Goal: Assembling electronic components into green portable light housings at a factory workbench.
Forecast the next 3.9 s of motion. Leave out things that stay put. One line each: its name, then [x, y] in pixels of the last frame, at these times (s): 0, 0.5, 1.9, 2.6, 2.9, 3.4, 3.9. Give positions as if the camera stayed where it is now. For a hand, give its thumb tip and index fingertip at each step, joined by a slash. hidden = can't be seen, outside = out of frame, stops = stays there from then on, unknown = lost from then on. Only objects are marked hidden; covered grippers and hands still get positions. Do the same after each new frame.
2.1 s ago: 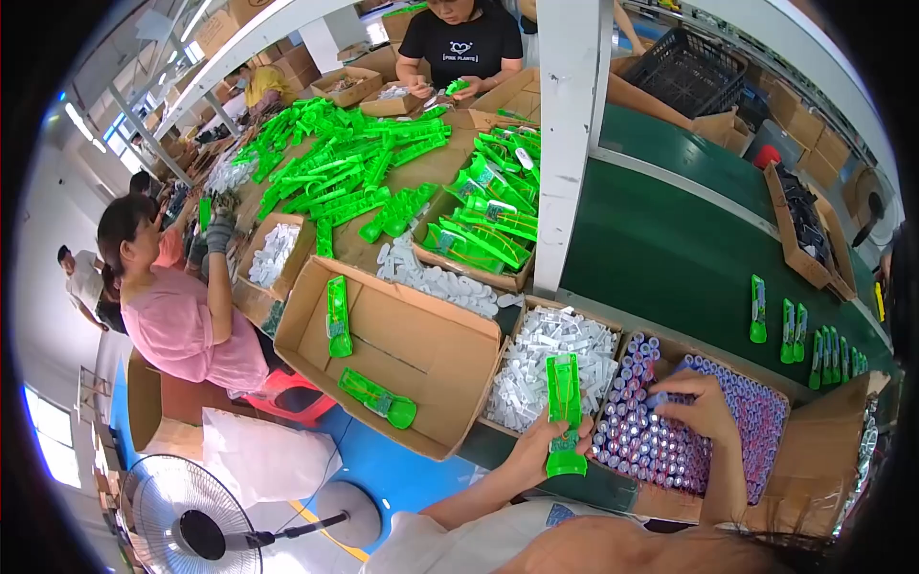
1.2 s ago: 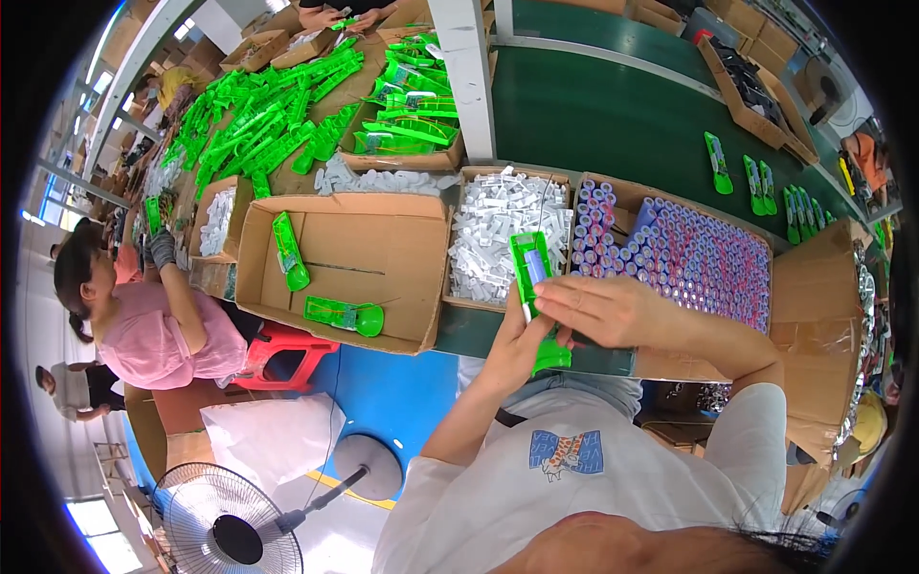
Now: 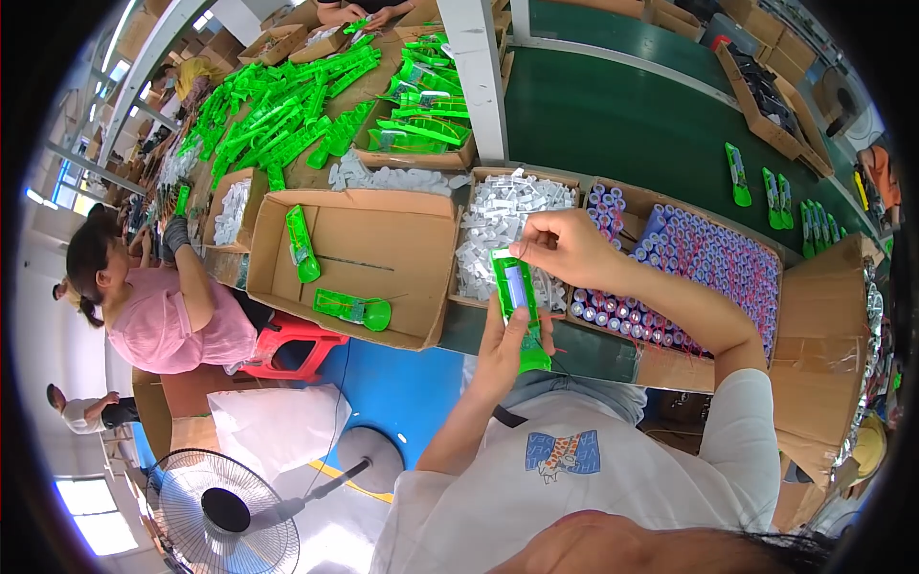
green light housing: [520, 309] [646, 170] [725, 167] stops
green light housing: [302, 244] [302, 244] [524, 267] [557, 284] [562, 282] [514, 287] [474, 305]
purple cylindrical battery: [517, 288] [654, 141] [721, 159] stops
purple cylindrical battery: hidden hidden hidden [625, 204] [568, 251] [512, 264] [466, 288]
left hand: [521, 306]/[524, 292] [441, 263]/[443, 239] [523, 276]/[529, 250] [558, 296]/[567, 266] [565, 298]/[568, 264] [525, 307]/[523, 270] [490, 321]/[481, 288]
right hand: [515, 252]/[534, 253] [654, 116]/[642, 112] [539, 283]/[547, 280] [622, 209]/[623, 191] [589, 259]/[598, 267] [517, 299]/[541, 291] [500, 238]/[500, 228]

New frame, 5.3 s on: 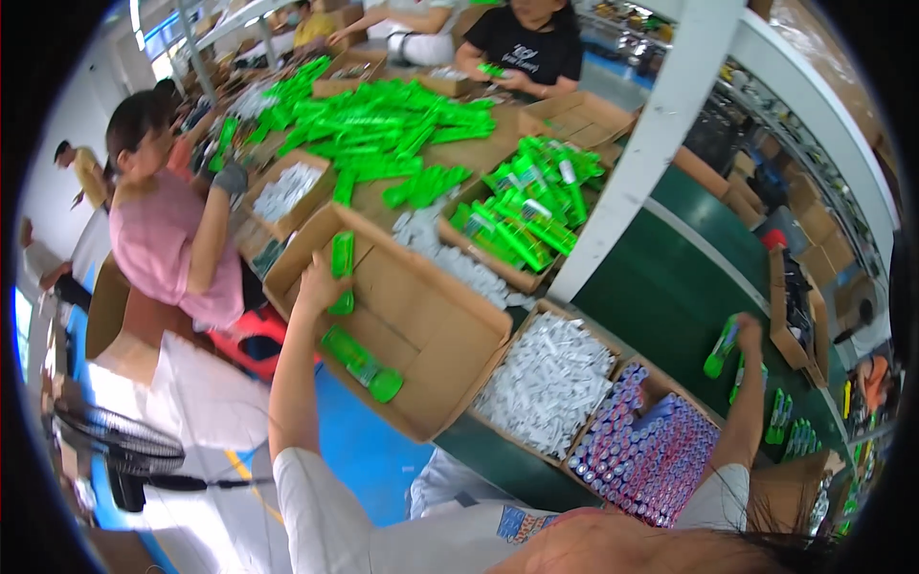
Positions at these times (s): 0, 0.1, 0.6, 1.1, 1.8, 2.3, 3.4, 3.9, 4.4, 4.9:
green light housing: [722, 346] [703, 352] [734, 378] stops
green light housing: [342, 273] [340, 253] [528, 369] [547, 386] [552, 398] [550, 417] [550, 428] [504, 410] [532, 414] [568, 431]
purple cylindrical battery: [728, 337] [708, 344] [735, 368] stops
purple cylindrical battery: hidden hidden hidden hidden hidden hidden [589, 381] [505, 393] [538, 393] [577, 416]
small white plastic piece: hidden hidden hidden hidden hidden hidden hidden hidden [551, 372] [583, 379]
left hand: [342, 277]/[316, 257] [332, 279]/[316, 254] [546, 393]/[551, 362] [547, 402]/[553, 378] [554, 414]/[554, 385] [559, 442]/[563, 410] [558, 445]/[565, 418] [511, 433]/[515, 394] [541, 426]/[537, 389] [572, 450]/[580, 408]
right hand: [737, 313]/[734, 311] [722, 319]/[721, 316] [574, 399]/[566, 394] [561, 411]/[574, 405] [557, 436]/[567, 435] [636, 368]/[646, 369] [602, 427]/[605, 408] [573, 375]/[570, 362] [560, 377]/[560, 364] [592, 377]/[583, 373]

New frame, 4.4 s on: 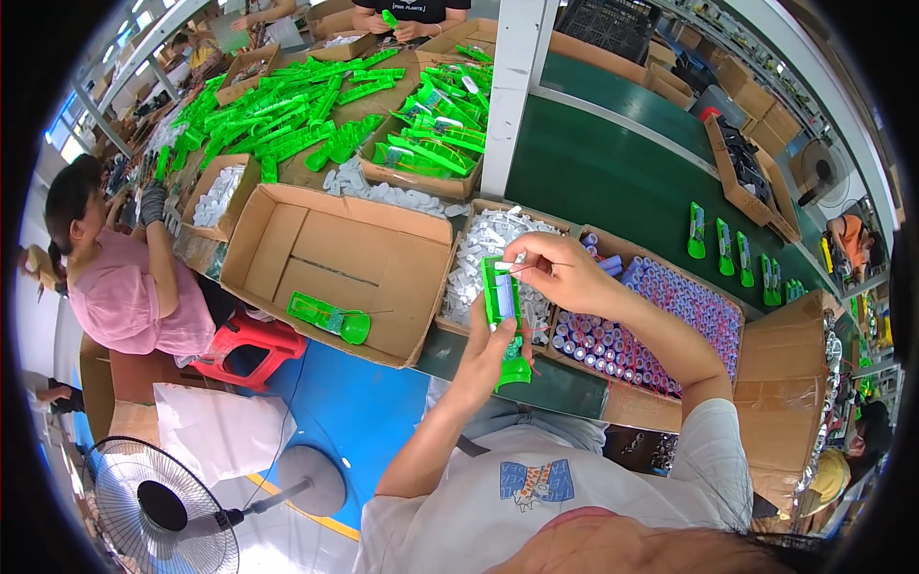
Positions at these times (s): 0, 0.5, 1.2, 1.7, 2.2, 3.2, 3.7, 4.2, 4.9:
green light housing: [505, 319] [547, 324] [682, 223] stops
green light housing: [330, 317] [330, 317] [344, 294] [365, 248] [448, 286] [501, 285] [507, 291] [536, 318] [531, 321]
purple cylindrical battery: [504, 296] [551, 306] [684, 215] stops
purple cylindrical battery: hidden hidden hidden hidden hidden hidden hidden [582, 248] [532, 290]
small white plastic piece: [505, 267] [541, 267] hidden hidden hidden hidden hidden hidden hidden
left hand: [513, 324]/[500, 291] [551, 340]/[547, 296] [334, 298]/[334, 257] [379, 283]/[354, 265] [447, 291]/[452, 254] [496, 305]/[501, 275] [511, 318]/[503, 292] [537, 338]/[540, 306] [533, 334]/[533, 297]
right hand: [516, 270]/[512, 257] [549, 263]/[541, 262] [674, 189]/[674, 183] [616, 302]/[596, 283] [634, 511]/[672, 534] [519, 306]/[522, 294] [560, 294]/[569, 295] [579, 243]/[597, 256] [545, 346]/[532, 313]

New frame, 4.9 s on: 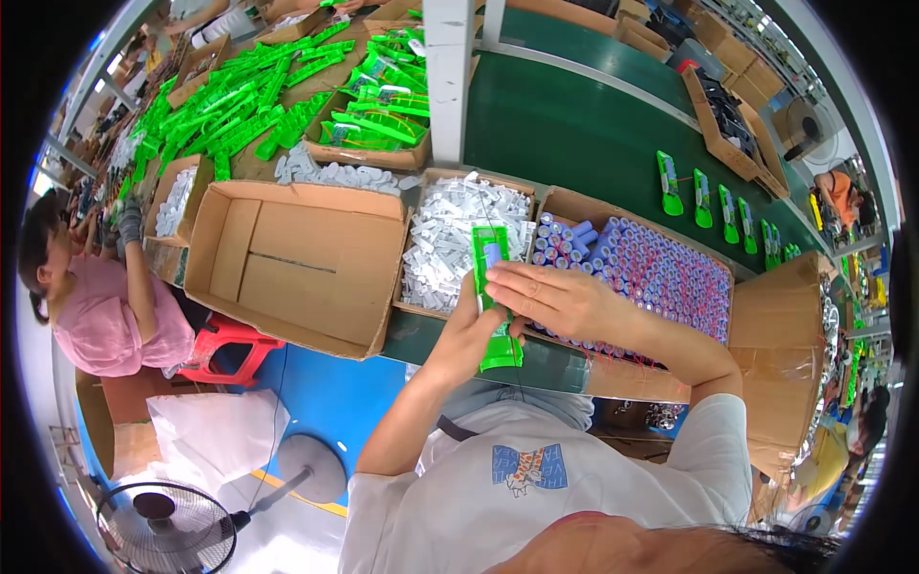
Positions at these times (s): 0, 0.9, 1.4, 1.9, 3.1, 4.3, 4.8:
green light housing: [497, 296] [458, 328] [520, 305] [652, 175] [679, 185] stops
green light housing: hidden [204, 227] [204, 227] [239, 229] [467, 297] [502, 311] [447, 305]
purple cylindrical battery: [492, 263] [455, 306] [525, 282] [654, 168] [680, 176] stops
purple cylindrical battery: hidden hidden hidden hidden hidden [502, 285] [440, 283]
small white plastic piece: hidden [467, 260] [516, 242] hidden hidden hidden hidden
left hand: [502, 307]/[500, 267] [468, 319]/[465, 287] [518, 335]/[518, 277] [254, 244]/[231, 235] [477, 315]/[480, 271] [510, 324]/[508, 283] [456, 321]/[448, 280]
right hand: [516, 320]/[497, 287] [479, 267]/[476, 251] [536, 229]/[524, 221] [662, 134]/[659, 132] [514, 325]/[512, 322] [531, 324]/[528, 301] [496, 233]/[495, 221]

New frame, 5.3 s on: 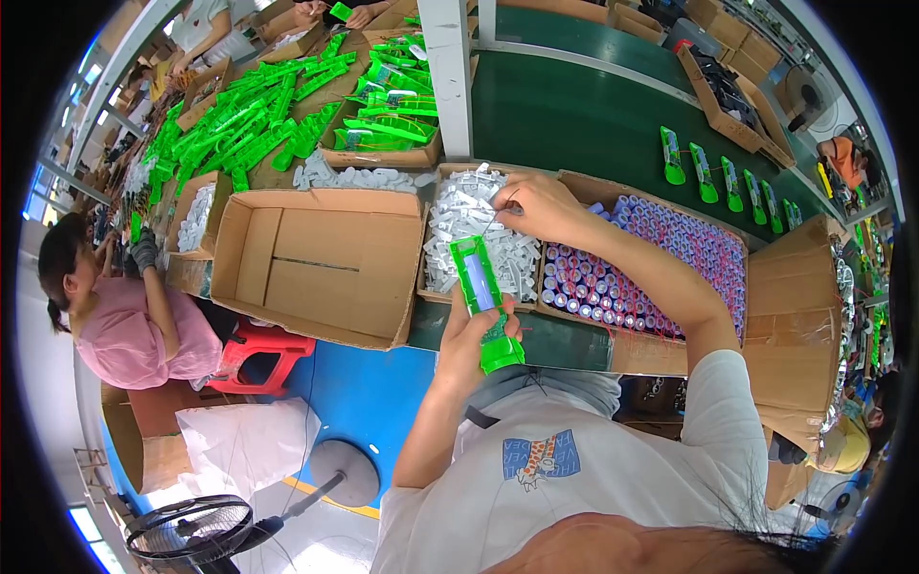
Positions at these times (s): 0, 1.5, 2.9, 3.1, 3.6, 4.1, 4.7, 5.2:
green light housing: [485, 303] [457, 270] [663, 161] [674, 153] stops
purple cylindrical battery: [480, 283] [449, 263] [665, 150] [676, 145] stops
small white plastic piece: [495, 214] [500, 260] hidden hidden hidden hidden hidden hidden
shallow cardboard tray: [316, 265] [316, 265] [316, 265] [306, 265] [275, 261] [246, 95] [237, 68] [237, 68]
left hand: [495, 314]/[487, 278] [500, 275]/[454, 252] [335, 328]/[298, 338] [335, 333]/[286, 343] [296, 380]/[254, 350] [245, 154]/[236, 154] [351, 129]/[353, 132] [325, 143]/[333, 122]
right hand: [505, 218]/[503, 209] [510, 256]/[508, 256] [671, 129]/[665, 128] [642, 98]/[638, 93] [567, 191]/[562, 177] [579, 191]/[575, 179] stops

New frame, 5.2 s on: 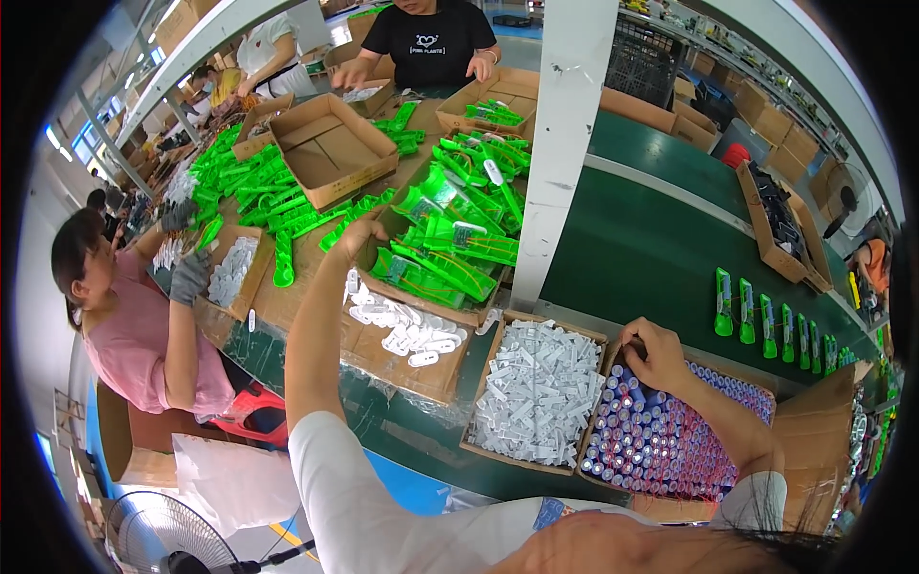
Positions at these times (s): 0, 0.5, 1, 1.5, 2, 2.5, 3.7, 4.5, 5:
green light housing: [467, 240] [419, 231] [357, 298] [392, 287] [416, 268] [529, 408] [547, 433] [550, 441] [518, 437]
purple cylindrical battery: hidden hidden hidden hidden hidden hidden [605, 364] [583, 432] [527, 425]
cardboard box of green housings: [448, 232] [379, 218] [321, 332] [356, 329] [364, 327] stops
left hand: [386, 229]/[397, 205] [301, 259]/[310, 225] [280, 388]/[273, 360] [341, 398]/[327, 382] [400, 290]/[385, 275] [553, 444]/[552, 399] [562, 457]/[575, 431] [566, 455]/[572, 435] [531, 460]/[536, 427]
right hand: [632, 347]/[632, 337] [628, 344]/[629, 332] [622, 338]/[623, 325] [628, 340]/[629, 329] [631, 333]/[636, 318] [593, 450]/[585, 448] [601, 376]/[607, 358] [589, 476]/[576, 470] [591, 370]/[589, 358]

